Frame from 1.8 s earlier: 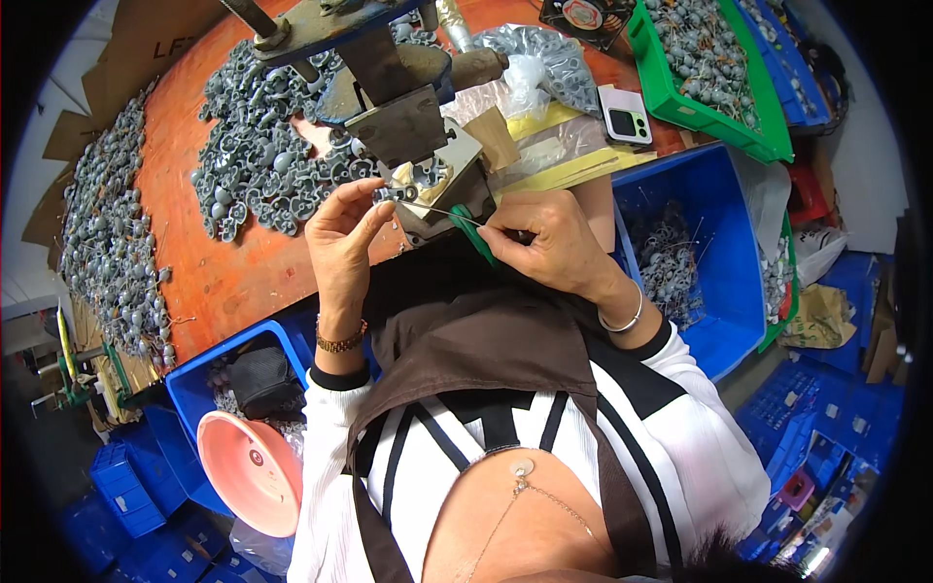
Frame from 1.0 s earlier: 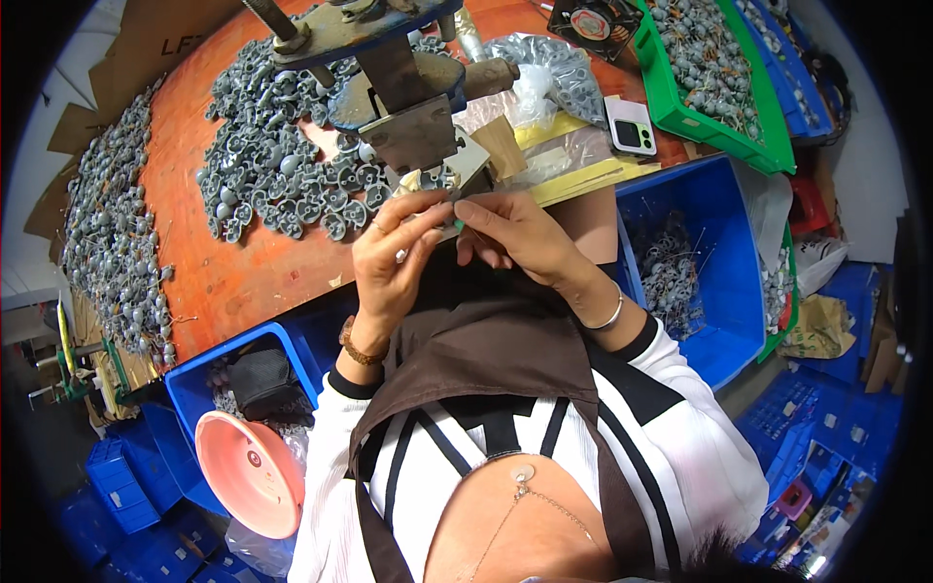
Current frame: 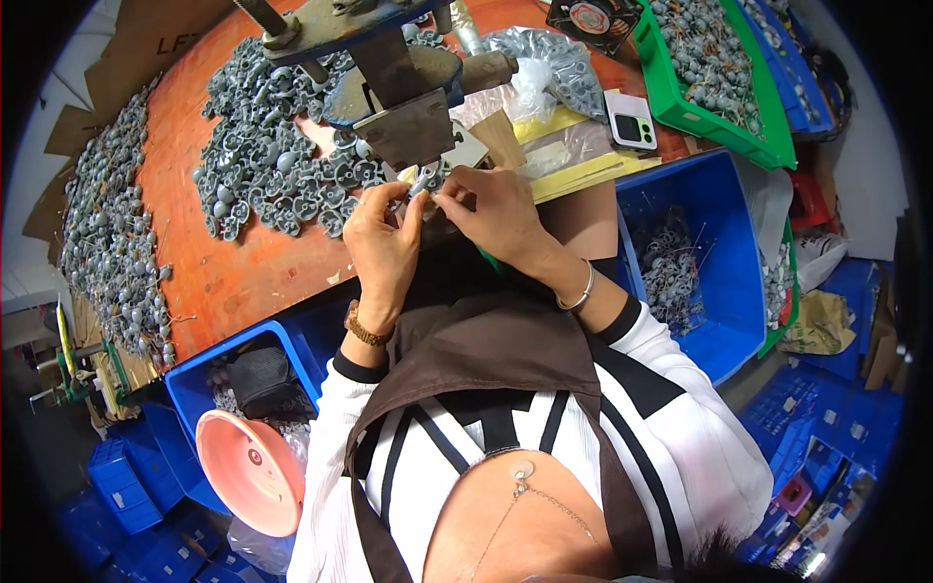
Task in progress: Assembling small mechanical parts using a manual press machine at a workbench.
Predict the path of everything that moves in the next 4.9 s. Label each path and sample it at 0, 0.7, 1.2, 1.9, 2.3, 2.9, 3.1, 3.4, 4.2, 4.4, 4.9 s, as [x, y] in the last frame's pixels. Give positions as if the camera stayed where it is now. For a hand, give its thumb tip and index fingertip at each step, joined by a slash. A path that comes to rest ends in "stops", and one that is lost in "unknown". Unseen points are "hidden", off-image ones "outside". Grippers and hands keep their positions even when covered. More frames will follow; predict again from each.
press lever with red knob: [462, 23] [636, 224] [462, 27] stops
thin wire with gray ball: hidden hidden hidden hidden hidden hidden hidden [695, 113] [521, 255] [489, 223] [488, 236]
gray plastic shell: hidden hidden hidden [290, 146] [397, 183] [433, 179] stops
left hand: [423, 199]/[409, 189] [422, 197]/[420, 177] [303, 170]/[299, 151] [302, 157]/[295, 146] [407, 186]/[381, 187] [309, 144]/[308, 119] [311, 131]/[302, 121] [303, 137]/[312, 123] [391, 200]/[386, 175] [397, 197]/[392, 173] [404, 200]/[396, 174]
right hand: [447, 192]/[457, 191] [519, 204]/[548, 152] [470, 188]/[480, 169] [738, 181]/[735, 182] [717, 69]/[720, 73] [753, 18]/[747, 11] [777, 49]/[762, 26] [751, 136]/[746, 122] [517, 256]/[514, 251] [515, 247]/[523, 247] [509, 246]/[516, 243]

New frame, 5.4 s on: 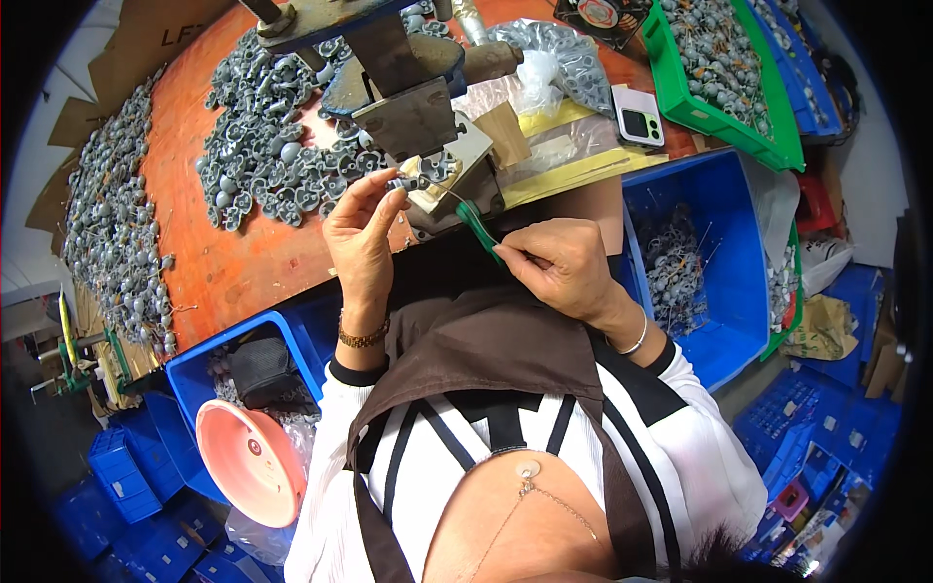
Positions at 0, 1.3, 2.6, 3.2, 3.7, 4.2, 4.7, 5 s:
press lever with red knob: [468, 17] [468, 17] [468, 17] [627, 158] [515, 32] outside stops
thin wire with gray ball: [484, 230] [459, 204] [448, 183] [439, 177] [510, 190] [700, 274] hidden hidden
left hand: [400, 194]/[391, 169] [454, 222]/[464, 196] [427, 188]/[426, 170] [432, 195]/[422, 166] [333, 101]/[335, 79] [413, 86]/[415, 63] [345, 90]/[348, 71] [327, 108]/[330, 89]
right hand: [509, 247]/[517, 246] [467, 213]/[460, 220] [495, 40]/[489, 46] [535, 135]/[596, 86] [526, 191]/[532, 193] [702, 272]/[710, 270] [649, 245]/[651, 244] [636, 245]/[641, 243]

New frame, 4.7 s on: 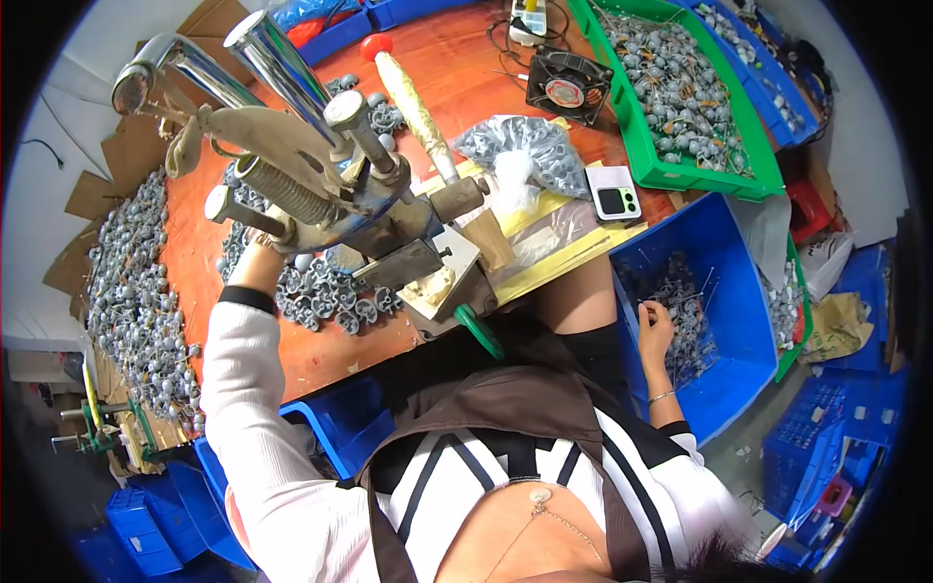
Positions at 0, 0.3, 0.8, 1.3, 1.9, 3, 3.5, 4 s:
thin wire with gray ball: hidden hidden hidden hidden hidden hidden [736, 62] [805, 108]
gray plastic shell: hidden hidden hidden hidden hidden hidden [306, 282] [388, 302]
left hand: [346, 201]/[347, 182] [332, 221]/[333, 202] [380, 167]/[377, 152] [312, 174]/[312, 164] [278, 198]/[281, 178] [312, 265]/[306, 248] [322, 269]/[301, 257] [381, 296]/[375, 283]
right hand: [644, 305]/[647, 304] [632, 308]/[637, 304] [631, 304]/[636, 304] [633, 300]/[639, 300] [630, 303]/[634, 303] [711, 82]/[713, 87] [736, 54]/[737, 54] [813, 100]/[797, 86]

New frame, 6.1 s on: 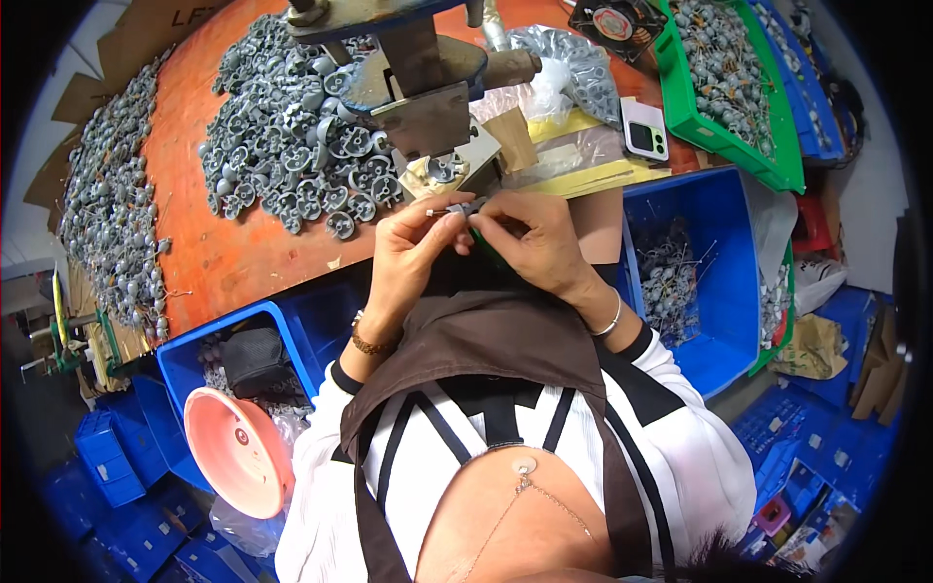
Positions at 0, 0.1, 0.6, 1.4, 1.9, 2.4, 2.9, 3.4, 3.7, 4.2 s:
press lever with red knob: [491, 22] [491, 22] [491, 22] [491, 22] [491, 22] [488, 8] [668, 93] outside stops
thin wire with gray ball: [464, 210] [470, 222] [445, 220] [438, 223] [439, 182] [493, 192] [484, 189] [522, 207] [699, 246] hidden
gray plastic shell: [445, 169] [445, 169] [445, 169] [445, 169] [441, 166] [448, 165] [440, 176] [508, 198] hidden hidden
gray plastic shell: hidden hidden hidden hidden hidden hidden hidden [332, 235] [308, 225] [409, 176]
left hand: [454, 218]/[466, 199] [466, 226]/[474, 195] [390, 225]/[421, 207] [450, 231]/[437, 200] [440, 185]/[430, 171] [439, 178]/[431, 168] [414, 195]/[401, 171] [349, 224]/[332, 215] [329, 212]/[327, 197] [436, 183]/[410, 164]
right hand: [481, 214]/[487, 223] [489, 208]/[486, 220] [467, 213]/[452, 187] [462, 227]/[445, 206] [460, 189]/[455, 156] outside [577, 111]/[599, 82] [544, 208]/[549, 200] [734, 227]/[736, 229] [722, 100]/[724, 97]

